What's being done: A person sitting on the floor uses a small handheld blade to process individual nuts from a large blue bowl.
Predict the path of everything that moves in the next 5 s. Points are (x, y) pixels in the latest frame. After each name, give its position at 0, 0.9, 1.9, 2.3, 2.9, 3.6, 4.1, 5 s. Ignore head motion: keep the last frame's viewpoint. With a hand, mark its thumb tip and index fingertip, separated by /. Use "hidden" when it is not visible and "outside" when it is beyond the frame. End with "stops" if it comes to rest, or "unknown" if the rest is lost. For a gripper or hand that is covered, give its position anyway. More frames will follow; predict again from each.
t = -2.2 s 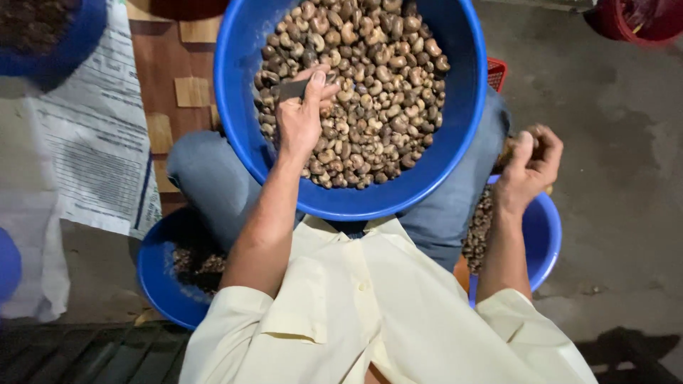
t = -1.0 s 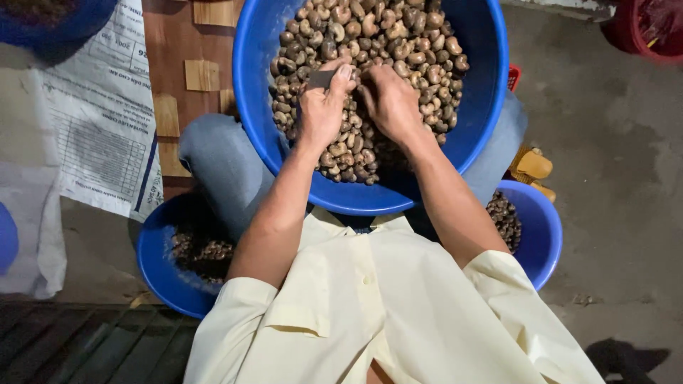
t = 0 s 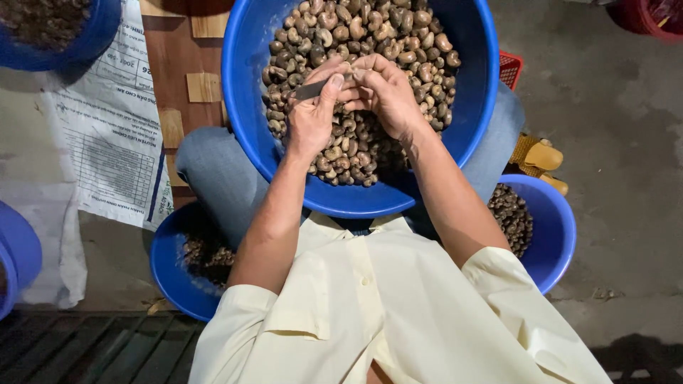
left hand: (338, 82)/(345, 70) (334, 80)/(338, 60) (326, 81)/(333, 67) (329, 80)/(333, 66) (323, 71)/(332, 60) (338, 81)/(343, 67) (337, 82)/(347, 69) (334, 80)/(340, 65)
right hand: (359, 73)/(354, 70) (355, 75)/(352, 73) (533, 173)/(538, 174) (536, 157)/(541, 150) (340, 105)/(338, 88) (352, 74)/(344, 58) (345, 83)/(347, 63) (349, 75)/(342, 79)

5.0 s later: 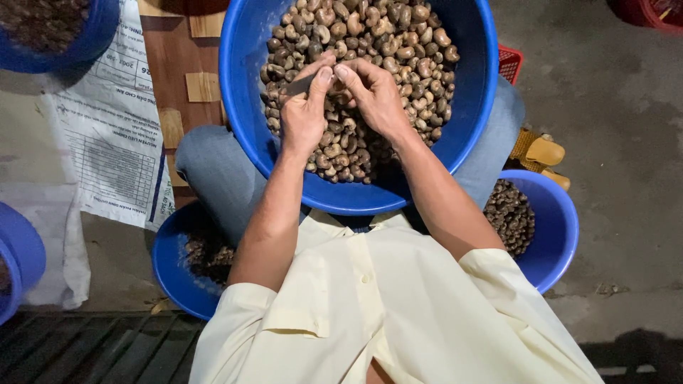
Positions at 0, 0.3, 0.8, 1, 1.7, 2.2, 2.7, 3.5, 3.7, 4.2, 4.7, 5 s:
small dark metal blade: (302, 84) (312, 93) (309, 93) (308, 93) (302, 86) (303, 87) (305, 85) (313, 89) (313, 89) (305, 89) stops
brown cashew nut: (336, 71) (348, 76) (350, 77) (351, 78) hidden hidden hidden hidden hidden hidden hidden hidden
left hand: (326, 76)/(331, 61) (342, 86)/(346, 67) (340, 85)/(344, 67) (339, 86)/(345, 70) (325, 77)/(331, 65) (325, 78)/(331, 69) (324, 79)/(330, 70) (340, 82)/(349, 73) (340, 82)/(346, 69) stops
right hand: (341, 71)/(334, 75) (354, 63)/(343, 70) (355, 62)/(344, 69) (356, 62)/(346, 69) (551, 164)/(534, 167) (540, 161)/(542, 152) (352, 121)/(346, 105) (349, 90)/(358, 73) (349, 90)/(356, 67) (349, 90)/(356, 77) (361, 81)/(356, 84) (364, 78)/(359, 82)

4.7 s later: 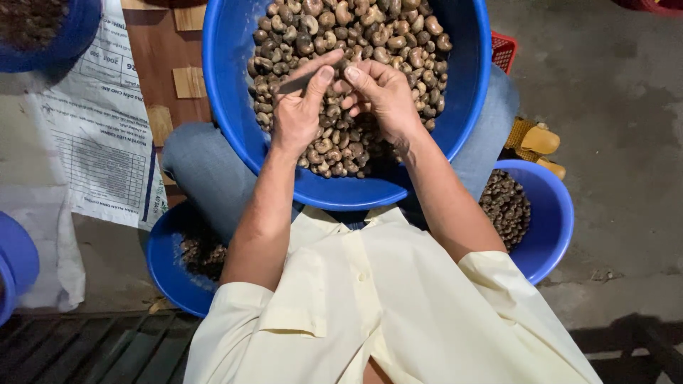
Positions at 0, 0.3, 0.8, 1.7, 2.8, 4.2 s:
small dark metal blade: (298, 83) (296, 84) (283, 78) (291, 78) (298, 84) (297, 85)
left hand: (328, 77)/(335, 59) (326, 76)/(336, 60) (311, 68)/(320, 53) (317, 70)/(324, 60) (326, 75)/(337, 66) (325, 77)/(334, 65)
right hand: (352, 73)/(348, 76) (355, 70)/(351, 74) (506, 103)/(506, 93) (390, 99)/(391, 75) (347, 76)/(348, 70) (338, 82)/(344, 68)

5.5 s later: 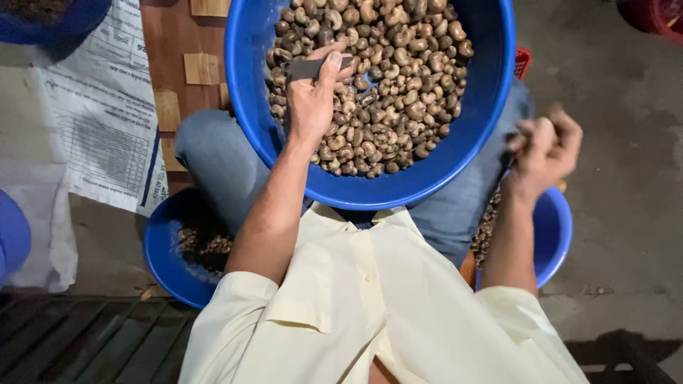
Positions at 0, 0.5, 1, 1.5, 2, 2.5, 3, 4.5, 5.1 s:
small dark metal blade: (307, 68) (315, 72) (323, 75) (326, 74) (329, 75) (319, 71) (324, 73) (316, 74) (323, 77)
left hand: (335, 61)/(340, 45) (340, 66)/(347, 54) (344, 69)/(350, 59) (347, 69)/(355, 60) (349, 73)/(353, 61) (340, 67)/(345, 58) (347, 68)/(353, 57) (345, 68)/(353, 52) (350, 71)/(359, 61)
right hand: (544, 121)/(550, 114) (541, 175)/(542, 174) (373, 97)/(371, 87) (445, 84)/(448, 69) (527, 191)/(540, 187) (386, 112)/(372, 86) (360, 82)/(362, 69) (357, 78)/(361, 51) (359, 81)/(368, 55)

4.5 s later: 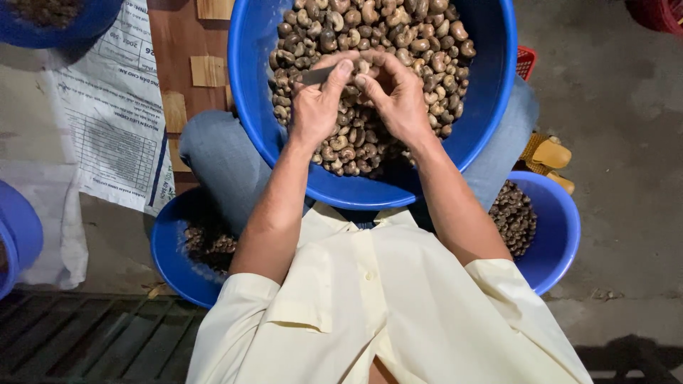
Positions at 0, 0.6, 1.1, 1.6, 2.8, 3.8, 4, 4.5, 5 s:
brown cashew nut: (361, 67) (363, 74) (528, 113) hidden hidden hidden hidden hidden hidden
left hand: (346, 70)/(356, 55) (351, 74)/(361, 64) (345, 69)/(355, 60) (352, 72)/(361, 65) (357, 71)/(366, 59) (360, 77)/(368, 66) (359, 77)/(366, 63) (350, 72)/(358, 58) (350, 71)/(360, 59)
right hand: (359, 81)/(363, 54) (361, 83)/(370, 58) (522, 120)/(535, 109) (534, 193)/(546, 191) (380, 63)/(375, 62) (366, 82)/(371, 56) (364, 83)/(372, 63) (365, 79)/(372, 58) (361, 85)/(366, 63)

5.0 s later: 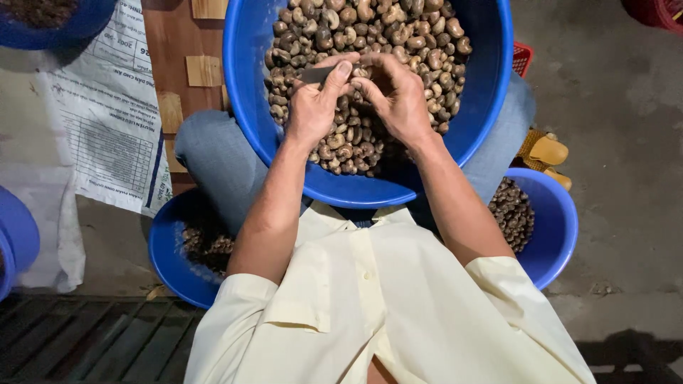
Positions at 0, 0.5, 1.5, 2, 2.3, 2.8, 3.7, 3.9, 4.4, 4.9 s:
left hand: (346, 69)/(355, 57) (343, 69)/(354, 54) (336, 63)/(342, 52) (332, 62)/(339, 52) (329, 63)/(335, 49) (346, 69)/(355, 56) (350, 72)/(360, 64) (345, 71)/(355, 57) stops
right hand: (356, 83)/(362, 61) (367, 73)/(365, 71) (518, 190)/(525, 195) (379, 106)/(384, 89) (350, 110)/(347, 90) (357, 79)/(359, 49) (354, 85)/(361, 55) (358, 79)/(367, 48) (357, 81)/(368, 48) (364, 81)/(368, 57)

